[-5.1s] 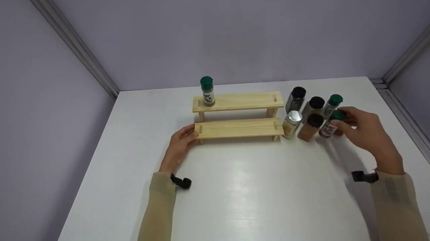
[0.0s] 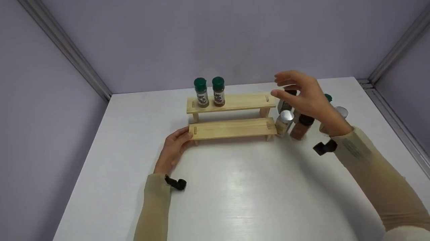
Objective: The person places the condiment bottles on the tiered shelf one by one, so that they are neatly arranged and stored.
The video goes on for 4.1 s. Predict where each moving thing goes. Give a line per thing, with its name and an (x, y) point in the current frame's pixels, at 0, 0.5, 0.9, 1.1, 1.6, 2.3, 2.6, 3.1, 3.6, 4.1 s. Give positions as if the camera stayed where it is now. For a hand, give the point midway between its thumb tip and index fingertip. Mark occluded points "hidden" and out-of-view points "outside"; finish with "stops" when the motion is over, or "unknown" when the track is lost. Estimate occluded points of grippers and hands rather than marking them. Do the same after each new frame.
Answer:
silver-capped jar of brown spice: (337, 116) (337, 116) (337, 116) (337, 116) (332, 120) (333, 120) (334, 119) (339, 113) (336, 99) (324, 92)

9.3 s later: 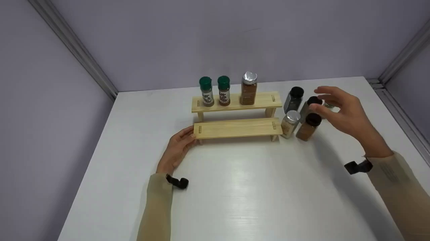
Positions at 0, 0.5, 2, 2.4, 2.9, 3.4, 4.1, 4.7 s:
black-capped jar of orange-brown spice: (308, 127) (308, 127) (311, 124) (316, 122) (323, 109) (313, 91) (287, 79) (275, 80)
right hand: (312, 99) (315, 114) (311, 117) (318, 113) (324, 99) (313, 82) (286, 68) (273, 69)

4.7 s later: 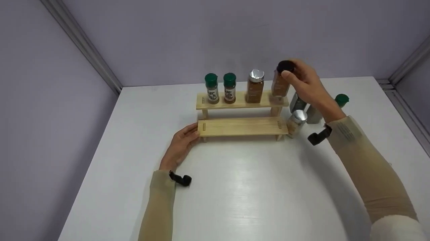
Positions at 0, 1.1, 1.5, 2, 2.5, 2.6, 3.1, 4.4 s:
black-capped jar of orange-brown spice: (282, 78) (274, 86) stops
right hand: (281, 67) (273, 75) (273, 75) (283, 77) (297, 99) (299, 104) (297, 113) (300, 112)

